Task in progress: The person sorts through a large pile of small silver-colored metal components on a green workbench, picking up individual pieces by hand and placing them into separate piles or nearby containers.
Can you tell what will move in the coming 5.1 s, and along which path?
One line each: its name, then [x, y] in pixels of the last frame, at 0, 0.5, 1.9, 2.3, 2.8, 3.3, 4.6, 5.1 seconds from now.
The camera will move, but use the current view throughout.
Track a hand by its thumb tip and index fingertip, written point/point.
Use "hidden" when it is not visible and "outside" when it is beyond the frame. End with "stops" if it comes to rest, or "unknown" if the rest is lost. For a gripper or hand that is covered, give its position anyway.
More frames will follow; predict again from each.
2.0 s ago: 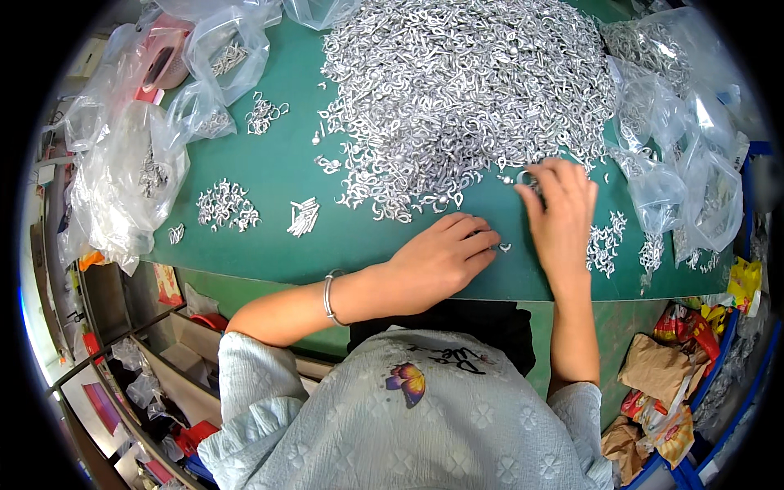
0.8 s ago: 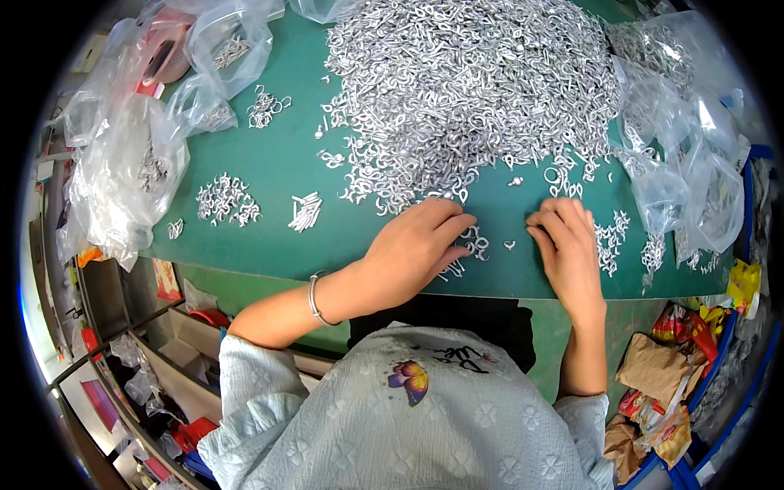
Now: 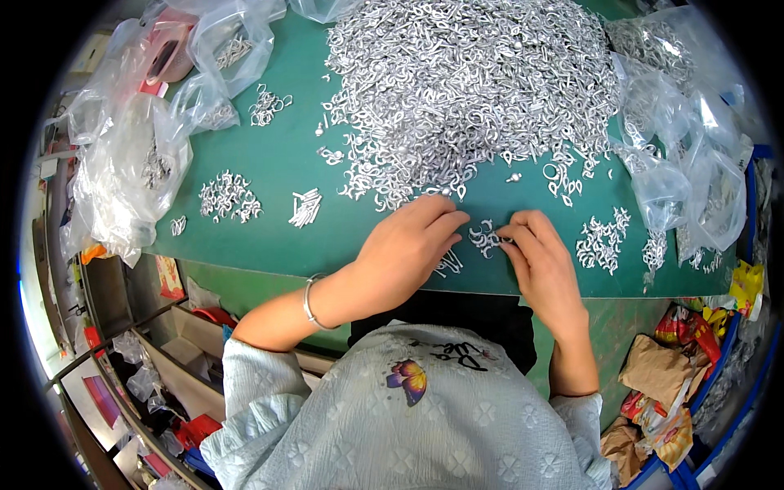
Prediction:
small curved silver piece: hidden hidden [516, 215] [530, 224] [526, 229] [524, 227] hidden hidden
left hand: [453, 246]/[465, 221] [426, 219]/[445, 194] [425, 216]/[439, 195] [418, 220]/[436, 193] [416, 218]/[432, 192] [446, 211]/[466, 188] [406, 204]/[411, 185] [403, 189]/[409, 172]
right hand: [508, 247]/[507, 229] [493, 216]/[487, 187] [533, 241]/[523, 211] [533, 239]/[536, 214] [537, 233]/[544, 223] [565, 196]/[572, 193] [455, 212]/[446, 192] [476, 202]/[471, 184]

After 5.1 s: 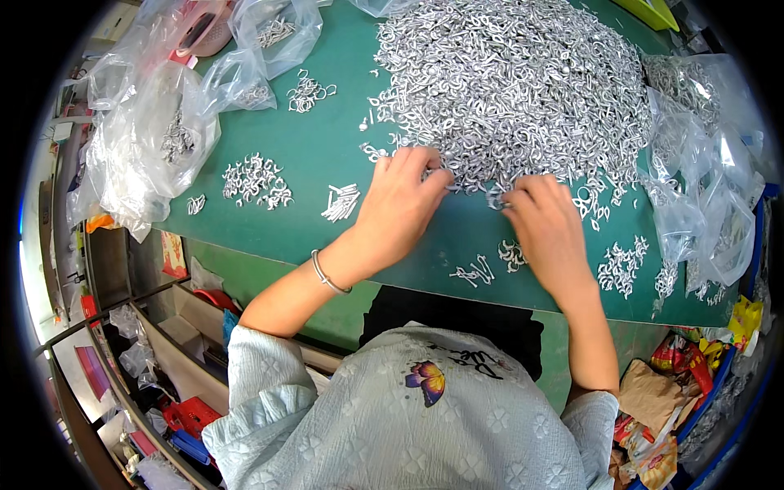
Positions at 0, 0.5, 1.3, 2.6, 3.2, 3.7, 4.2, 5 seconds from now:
left hand: [441, 196]/[450, 179] [459, 201]/[478, 177] [482, 213]/[497, 196] [486, 223]/[496, 209] [481, 216]/[493, 199] [489, 222]/[504, 206] [491, 229]/[508, 218] [498, 239]/[520, 228]
right hand: [509, 216]/[508, 198] [550, 178]/[536, 152] [515, 214]/[521, 207] [530, 231]/[535, 225] [538, 240]/[544, 230] [547, 227]/[548, 218] [534, 256]/[536, 245] [533, 267]/[538, 252]

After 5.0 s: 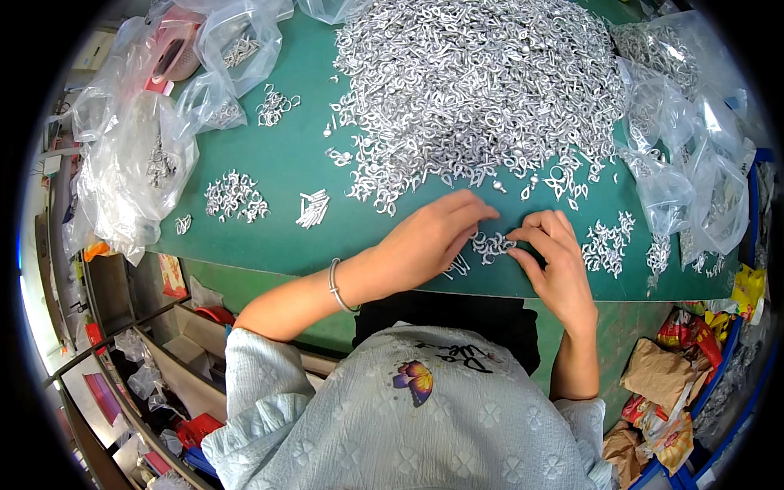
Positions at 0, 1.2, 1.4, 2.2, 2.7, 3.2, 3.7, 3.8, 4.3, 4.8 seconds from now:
small curved silver piece: [510, 244] [572, 240] [593, 241] hidden hidden hidden hidden hidden hidden hidden
left hand: [472, 229]/[493, 216] [449, 215]/[463, 196] [449, 216]/[463, 197] [434, 207]/[447, 188] [457, 201]/[492, 183] [421, 148]/[441, 133] [483, 207]/[512, 187] [485, 210]/[513, 194] [449, 137]/[466, 116] [483, 216]/[502, 192]
right hand: [513, 253]/[516, 238] [570, 244]/[569, 237] [591, 244]/[592, 239] [571, 243]/[572, 236] [528, 201]/[528, 156] [515, 233]/[503, 197] [572, 173]/[570, 159] [583, 166]/[581, 146] [531, 224]/[536, 214] [561, 218]/[569, 202]

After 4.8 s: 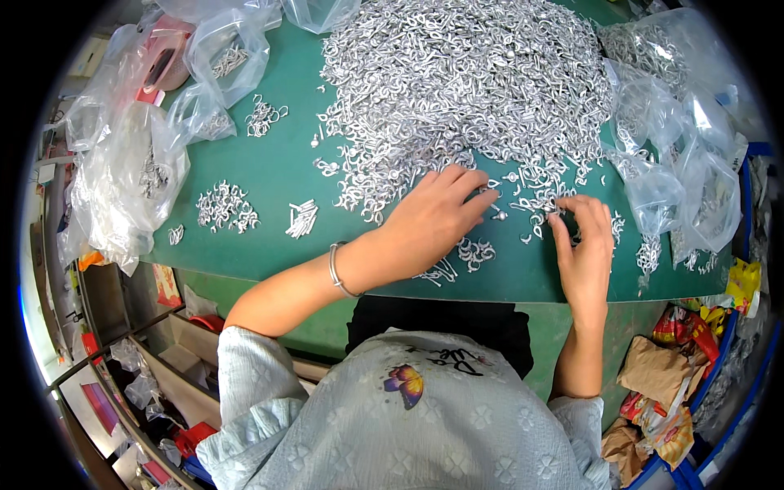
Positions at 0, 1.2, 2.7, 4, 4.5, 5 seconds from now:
silver metal ring: hidden hidden hidden [519, 221] [518, 223] [436, 196]
left hand: [470, 222]/[488, 198] [474, 209]/[484, 197] [491, 190]/[499, 175] [500, 229]/[523, 222] [502, 236]/[518, 230] [420, 198]/[432, 197]
right hand: [549, 221]/[556, 205] [534, 202]/[536, 188] [523, 163]/[533, 151] [514, 233]/[514, 204] [516, 235]/[518, 219] [510, 232]/[506, 230]

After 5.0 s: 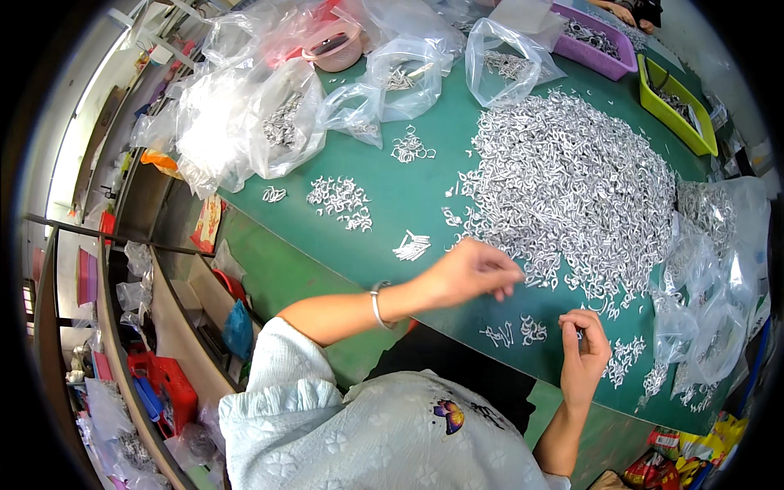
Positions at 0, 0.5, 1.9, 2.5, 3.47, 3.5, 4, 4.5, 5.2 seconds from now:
silver metal ring: [523, 277] [398, 151] hidden hidden hidden hidden hidden hidden hidden
small curved silver piece: hidden hidden hidden hidden [563, 333] [563, 333] [563, 333] [570, 337] [544, 332]
left hand: [513, 273]/[518, 276] [397, 148]/[394, 141] [534, 286]/[551, 278] [535, 284]/[548, 277] [542, 299]/[554, 293] [547, 300]/[558, 295] [544, 299]/[562, 295] [538, 304]/[560, 297] [479, 401]/[487, 398]
right hand: [563, 324]/[561, 322] [557, 324]/[555, 321] [598, 310]/[603, 306] [590, 316]/[599, 302] [591, 320]/[601, 309] [589, 318]/[599, 306] [570, 329]/[577, 321] [560, 345]/[572, 331] [538, 340]/[547, 330]

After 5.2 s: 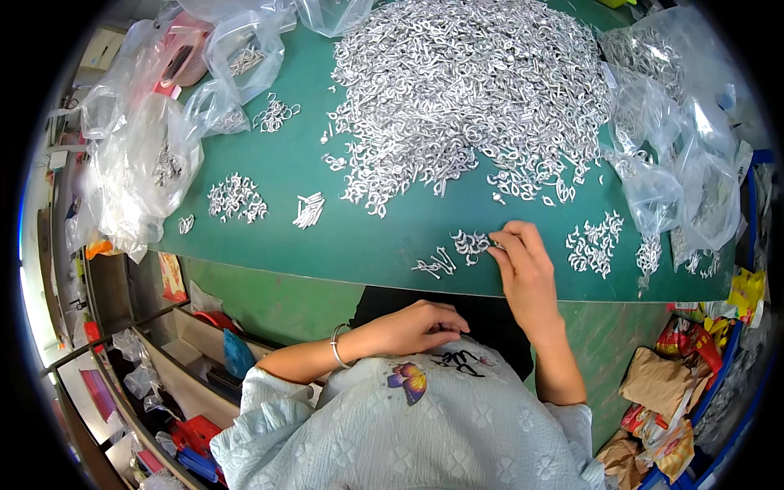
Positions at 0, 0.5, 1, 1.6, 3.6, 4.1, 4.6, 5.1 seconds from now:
left hand: [456, 339]/[465, 333] [446, 254]/[460, 228] [480, 195]/[493, 180] [490, 250]/[516, 231] [478, 223]/[485, 212] [471, 201]/[495, 176] [476, 210]/[508, 189] [483, 201]/[501, 189]
right hand: [492, 252]/[496, 239] [540, 225]/[543, 205] [544, 207]/[549, 200] [551, 199]/[554, 192] [508, 187]/[512, 180] [509, 186]/[513, 178] [591, 247]/[598, 244] [542, 216]/[550, 198]

